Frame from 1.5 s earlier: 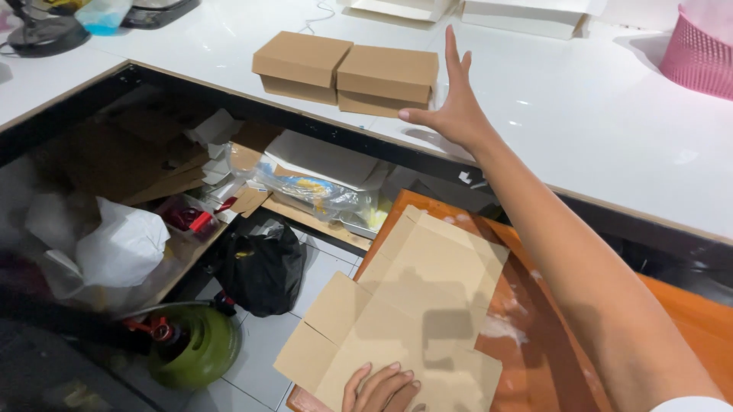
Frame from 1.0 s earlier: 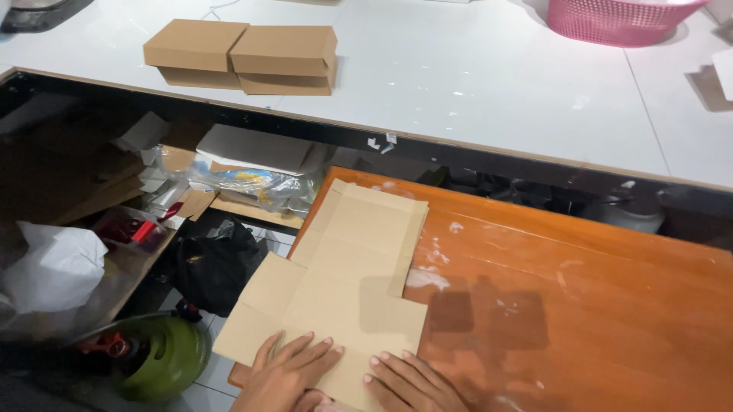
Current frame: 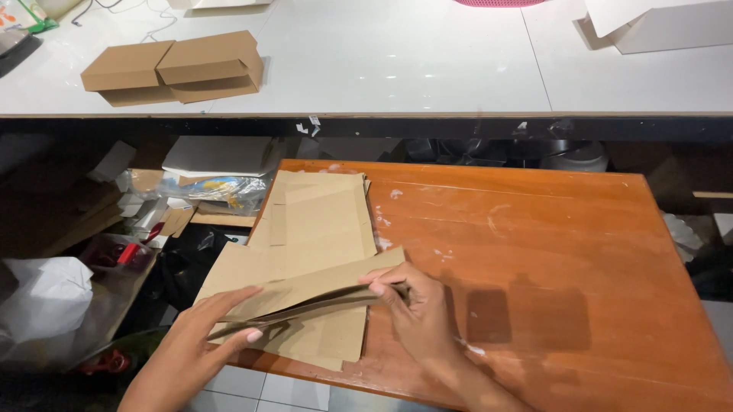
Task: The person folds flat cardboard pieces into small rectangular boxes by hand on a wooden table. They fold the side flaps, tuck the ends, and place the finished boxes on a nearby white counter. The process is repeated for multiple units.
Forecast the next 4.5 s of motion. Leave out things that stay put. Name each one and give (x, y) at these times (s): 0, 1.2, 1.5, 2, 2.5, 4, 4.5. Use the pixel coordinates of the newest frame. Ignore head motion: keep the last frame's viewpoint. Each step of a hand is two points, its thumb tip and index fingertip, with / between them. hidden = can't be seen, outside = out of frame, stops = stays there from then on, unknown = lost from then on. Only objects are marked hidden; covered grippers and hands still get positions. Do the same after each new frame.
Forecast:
flat brown cardboard box blank: (312, 261) (505, 316) (516, 297) (498, 292) (496, 294) (493, 287) (492, 296)
left hand: (256, 331)/(263, 294) (428, 358)/(451, 346) (452, 352)/(468, 344) (459, 317)/(446, 302) (458, 334)/(470, 306) (471, 350)/(487, 300) (458, 380)/(470, 307)
right hand: (375, 282)/(371, 288) (641, 406)/(616, 395) (626, 409)/(603, 395) (478, 372)/(481, 330) (468, 392)/(480, 336) (480, 346)/(479, 303) (508, 370)/(514, 321)

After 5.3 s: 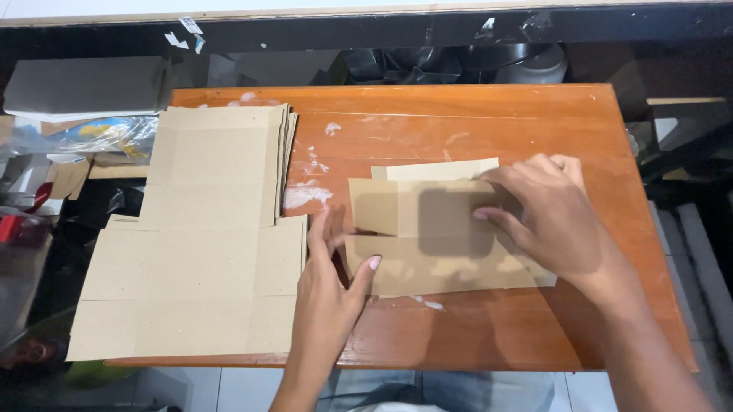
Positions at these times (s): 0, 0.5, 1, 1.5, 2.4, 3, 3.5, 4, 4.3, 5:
flat brown cardboard box blank: (449, 235) (439, 231) (435, 225) (438, 227) (436, 228) (442, 254) (442, 259) (445, 255) (432, 251) (433, 249)
left hand: (374, 259)/(326, 207) (399, 282)/(407, 259) (391, 281)/(408, 261) (394, 281)/(410, 260) (400, 302)/(422, 298) (319, 340)/(308, 316) (403, 181)/(399, 126) (405, 177)/(397, 149) (385, 151)/(387, 158) (388, 170)/(387, 153)
right hand: (477, 214)/(485, 187) (441, 281)/(455, 197) (411, 288)/(417, 211) (417, 283)/(447, 177) (452, 227)/(458, 183) (517, 319)/(495, 308) (453, 379)/(451, 324) (423, 197)/(422, 140) (452, 142)/(441, 142) (398, 172)/(403, 140)

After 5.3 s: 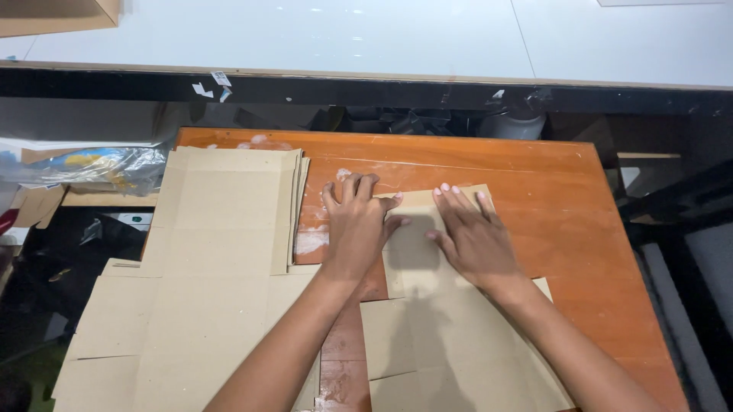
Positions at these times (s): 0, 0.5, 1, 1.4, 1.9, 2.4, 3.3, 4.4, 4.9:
flat brown cardboard box blank: (449, 300) (446, 302) (448, 296) (457, 295) (440, 289) (453, 307) (461, 310) (466, 312) (470, 316)
left hand: (402, 220)/(395, 204) (464, 238)/(436, 199) (418, 220)/(401, 192) (422, 232)/(404, 195) (462, 355)/(451, 305) (470, 348)/(460, 297) (448, 326)/(436, 279) (450, 327)/(441, 279) (454, 332)/(440, 281)
right hand: (429, 232)/(437, 194) (468, 214)/(455, 196) (470, 219)/(459, 199) (421, 222)/(416, 194) (447, 211)/(461, 192) (484, 259)/(468, 249) (442, 271)/(452, 225) (427, 272)/(432, 228) (503, 257)/(504, 220)

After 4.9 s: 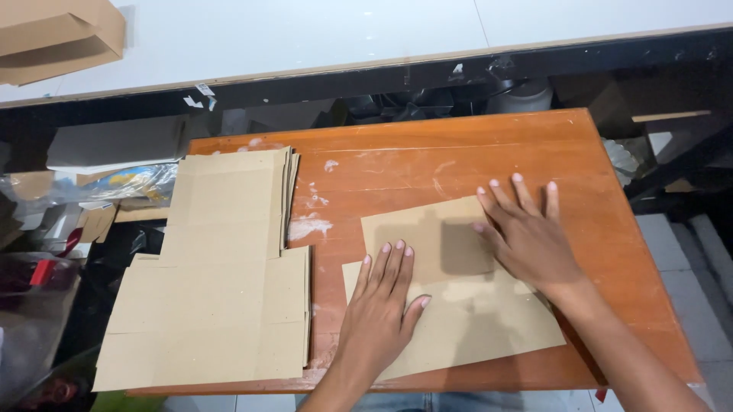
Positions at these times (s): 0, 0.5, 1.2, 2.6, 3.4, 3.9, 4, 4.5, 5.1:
flat brown cardboard box blank: (444, 284) (433, 274) (427, 254) (434, 240) (437, 237) (428, 238) (433, 238) stops
left hand: (426, 298)/(411, 251) (403, 339)/(383, 297) (397, 332)/(381, 286) (426, 390)/(436, 351) (416, 383)/(437, 349) (419, 387)/(437, 349) (418, 383)/(437, 350) (382, 330)/(353, 283) (459, 353)/(430, 298)
right hand: (475, 224)/(480, 191) (477, 192)/(478, 163) (406, 262)/(393, 222) (398, 297)/(384, 252) (396, 336)/(379, 248) (395, 295)/(385, 246) (397, 332)/(379, 248) (415, 264)/(409, 229) (392, 278)/(392, 207)

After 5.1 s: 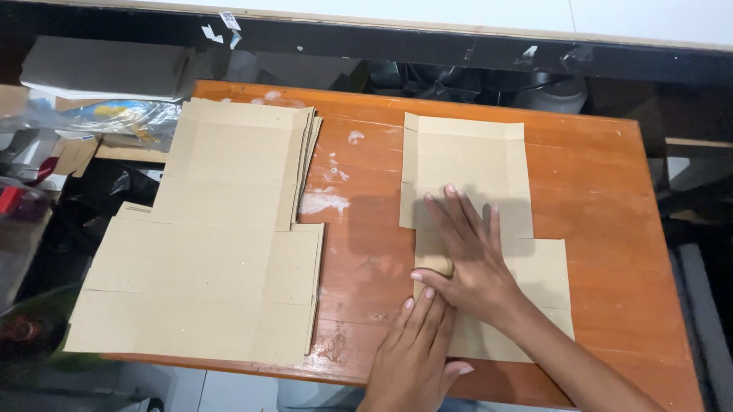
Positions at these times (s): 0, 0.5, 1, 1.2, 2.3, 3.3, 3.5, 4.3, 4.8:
flat brown cardboard box blank: (472, 238) (470, 236) (470, 233) (473, 233) (474, 240) (479, 242) (485, 259) (481, 269) (477, 266)
left hand: (475, 362)/(452, 301) (478, 361)/(452, 299) (473, 355)/(452, 298) (478, 355)/(455, 295) (447, 278)/(440, 235) (454, 281)/(447, 235) (460, 264)/(427, 215) (475, 277)/(440, 219) (466, 273)/(436, 219)
right hand: (413, 274)/(428, 198) (405, 253)/(425, 172) (405, 240)/(429, 153) (423, 220)/(437, 165) (417, 176)/(452, 125) (426, 181)/(446, 137) (464, 189)/(461, 154) (419, 158)/(454, 102) (412, 161)/(445, 99)

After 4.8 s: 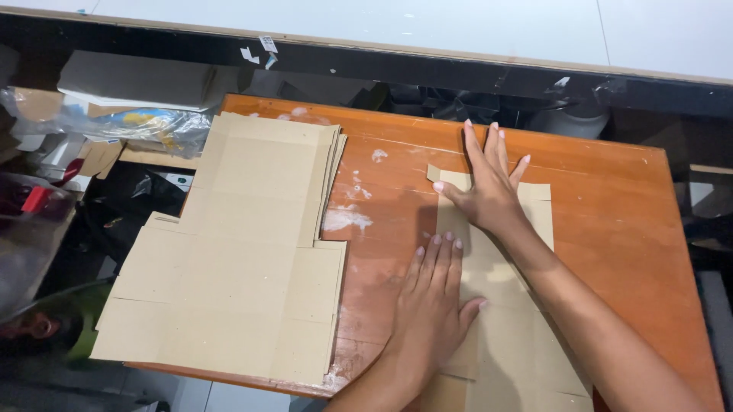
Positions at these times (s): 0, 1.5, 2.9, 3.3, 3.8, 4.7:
left hand: (485, 300)/(456, 243) (485, 295)/(458, 243) (517, 278)/(473, 245) (527, 226)/(521, 190) (513, 216)/(515, 187) (516, 225)/(517, 197)
right hand: (434, 184)/(468, 123) (434, 163)/(454, 124) (522, 185)/(518, 181) (521, 186)/(519, 162) (519, 183)/(526, 155) (521, 207)/(536, 192)

